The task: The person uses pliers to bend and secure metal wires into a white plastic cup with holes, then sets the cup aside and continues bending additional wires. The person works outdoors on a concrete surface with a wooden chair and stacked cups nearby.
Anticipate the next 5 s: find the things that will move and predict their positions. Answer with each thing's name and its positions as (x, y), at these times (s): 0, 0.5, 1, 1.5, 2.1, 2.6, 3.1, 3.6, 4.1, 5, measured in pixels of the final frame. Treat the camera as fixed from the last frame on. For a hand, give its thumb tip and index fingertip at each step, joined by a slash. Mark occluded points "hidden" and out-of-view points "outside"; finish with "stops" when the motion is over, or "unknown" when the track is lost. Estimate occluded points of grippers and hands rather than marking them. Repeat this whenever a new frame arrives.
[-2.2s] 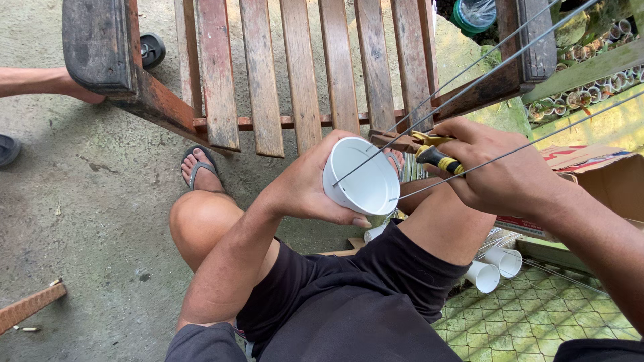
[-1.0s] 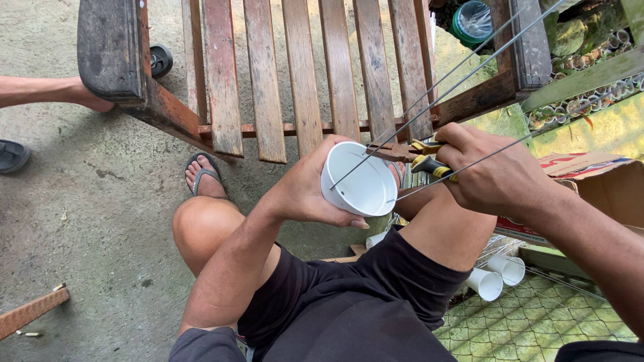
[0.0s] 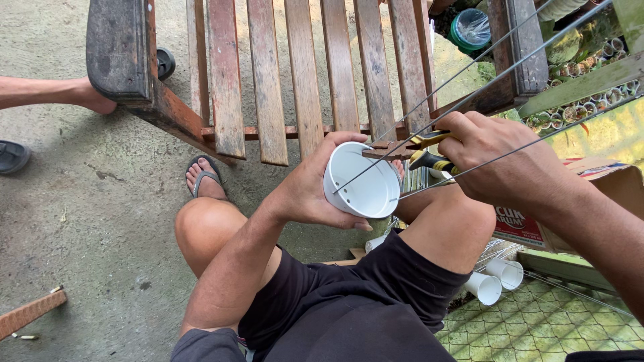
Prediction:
white plastic cup with attached hanging wires: (362, 181) (363, 178) (360, 173) (361, 176) (354, 159) (317, 98) (331, 122) (327, 151) (319, 150) (350, 128)
pliers with black and yellow handles: (415, 152) (412, 147) (408, 141) (408, 146) (404, 129) (375, 91) (365, 91) (355, 102) (422, 121) (422, 121)
left hand: (361, 230)/(363, 136) (362, 228)/(363, 136) (362, 224)/(360, 130) (363, 224)/(361, 135) (360, 208)/(347, 115) (347, 132)/(301, 70) (336, 152)/(334, 89) (300, 186)/(351, 119) (327, 187)/(320, 113) (347, 173)/(317, 97)
right hand: (463, 155)/(454, 152) (458, 147)/(450, 136) (449, 137)/(445, 118) (445, 144)/(438, 126) (434, 140)/(432, 121) (355, 97)/(385, 92) (359, 99)/(379, 91) (351, 112)/(368, 104) (365, 148)/(360, 89) (325, 167)/(366, 110)

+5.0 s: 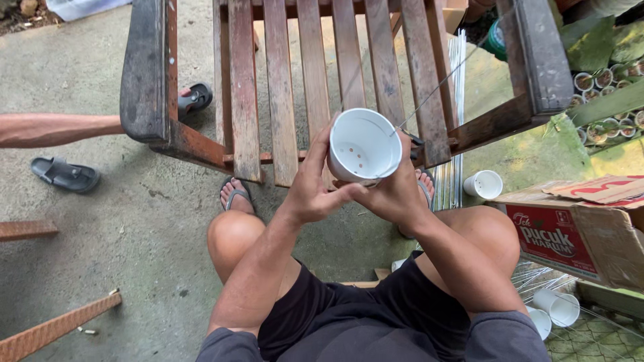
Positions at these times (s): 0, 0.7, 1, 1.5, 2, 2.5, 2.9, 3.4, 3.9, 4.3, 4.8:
white plastic cup with attached hanging wires: (364, 147) (318, 155) (318, 153) (324, 155) (354, 168) (369, 183) (374, 191) (378, 193) (378, 191) (378, 193) (370, 156)
pliers with black and yellow handles: (414, 146) (414, 146) (354, 130) (365, 114) (358, 144) (373, 143) (367, 150) (370, 149) (373, 148) (379, 146) (399, 103)
left hand: (361, 192)/(330, 118) (339, 190)/(306, 132) (338, 184)/(302, 124) (345, 200)/(308, 131) (374, 217)/(338, 141) (394, 232)/(350, 150) (396, 241)/(357, 156) (397, 243)/(359, 158) (397, 245)/(363, 156) (397, 244)/(362, 160) (395, 196)/(352, 127)
right hand: (342, 186)/(381, 128) (369, 151)/(386, 115) (375, 136)/(389, 108) (398, 112)/(406, 108) (427, 154)/(427, 135) (461, 147)/(448, 127) (460, 141)/(436, 130) (460, 142)/(436, 131) (436, 145)/(440, 133) (440, 142)/(442, 131) (407, 117)/(423, 107)

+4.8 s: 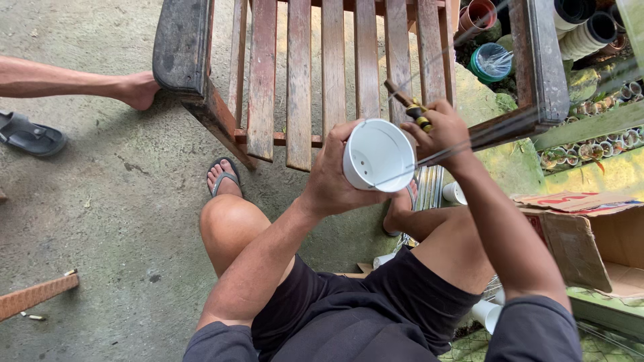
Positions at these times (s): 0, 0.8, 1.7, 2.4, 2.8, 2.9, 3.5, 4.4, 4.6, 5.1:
white plastic cup with attached hanging wires: (379, 156) (373, 164) (390, 178) (375, 267) (378, 242) (374, 238) (389, 269) (381, 275) (373, 274) (551, 352)
pliers with black and yellow handles: (415, 110) (386, 128) (397, 134) stops
left hand: (397, 196)/(367, 126) (353, 192)/(358, 136) (354, 157)/(349, 105) outside (431, 76)/(441, 88) (431, 87)/(446, 98) (417, 36)/(439, 53) (404, 46)/(427, 38) (408, 33)/(434, 24) (351, 104)/(364, 92)
right hand: (401, 126)/(416, 119) (374, 136)/(397, 126) (349, 190)/(381, 144) (329, 255)/(363, 212) (338, 176)/(366, 146) (343, 160)/(355, 139) (362, 170)/(350, 174) (361, 166)/(344, 187) (343, 176)/(332, 185) (524, 250)/(538, 206)

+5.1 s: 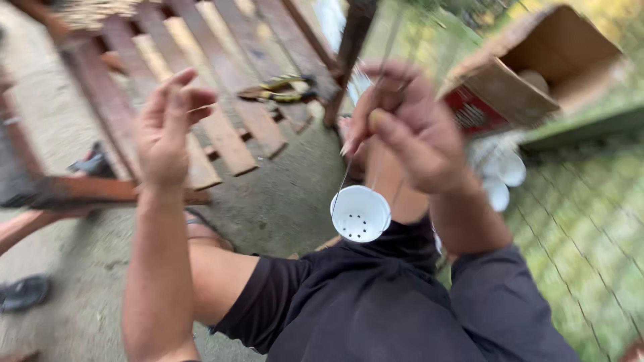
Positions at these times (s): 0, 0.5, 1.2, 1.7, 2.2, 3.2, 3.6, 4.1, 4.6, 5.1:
white plastic cup with attached hanging wires: (360, 213) (498, 243) (454, 231) (465, 241) (456, 231) stops
three-strand metal wire hanger: hidden hidden hidden hidden hidden hidden hidden (378, 152) (385, 156) (391, 163)
left hand: (177, 93)/(189, 73) (219, 139)/(227, 129) (220, 164)/(226, 154) (229, 172)/(234, 163) (240, 188)/(244, 176) (261, 196)/(264, 184) (261, 191)/(264, 180) stops
right hand: (380, 121)/(368, 70) (582, 151)/(614, 143) (511, 158)/(538, 164) (485, 168)/(527, 179) (464, 178)/(499, 174) (364, 183)/(373, 181) (382, 177)/(387, 177) (384, 177)/(389, 178) (390, 178)/(393, 180) (386, 187)/(385, 182)

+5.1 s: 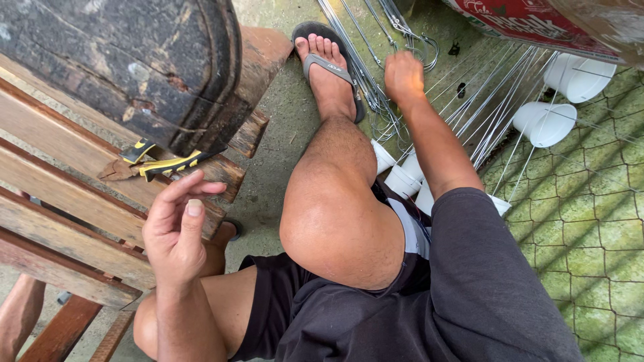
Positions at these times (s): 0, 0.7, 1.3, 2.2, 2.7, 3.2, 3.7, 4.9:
three-strand metal wire hanger: (392, 18) (397, 32) (404, 17) outside (60, 189) outside outside outside
left hand: (199, 202)/(196, 176) (199, 199)/(197, 173) (192, 172)/(189, 147) outside unknown
right hand: (387, 64)/(386, 56) (385, 43)/(384, 42) (454, 73)/(442, 75) unknown

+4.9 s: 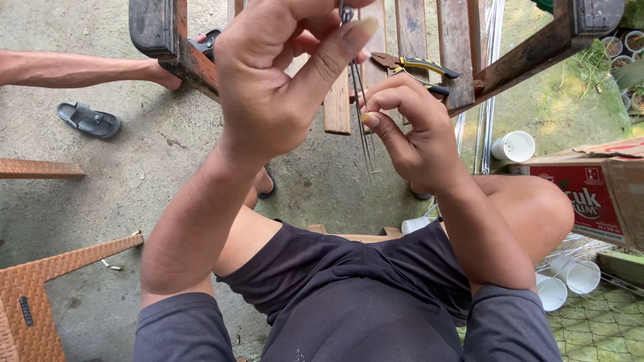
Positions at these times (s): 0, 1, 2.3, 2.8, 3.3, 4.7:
three-strand metal wire hanger: (356, 85) (354, 109) (364, 92) (366, 99) (358, 94) (334, 91)
left hand: (358, 34)/(349, 25) (380, 64)/(366, 33) (368, 56)/(368, 25) (371, 62)/(375, 27) (358, 51)/(357, 14) (337, 42)/(332, 5)
right hand: (363, 115)/(371, 112) (347, 122)/(362, 115) (383, 110)/(374, 98) (363, 119)/(363, 108) (360, 116)/(363, 108) (331, 133)/(334, 122)

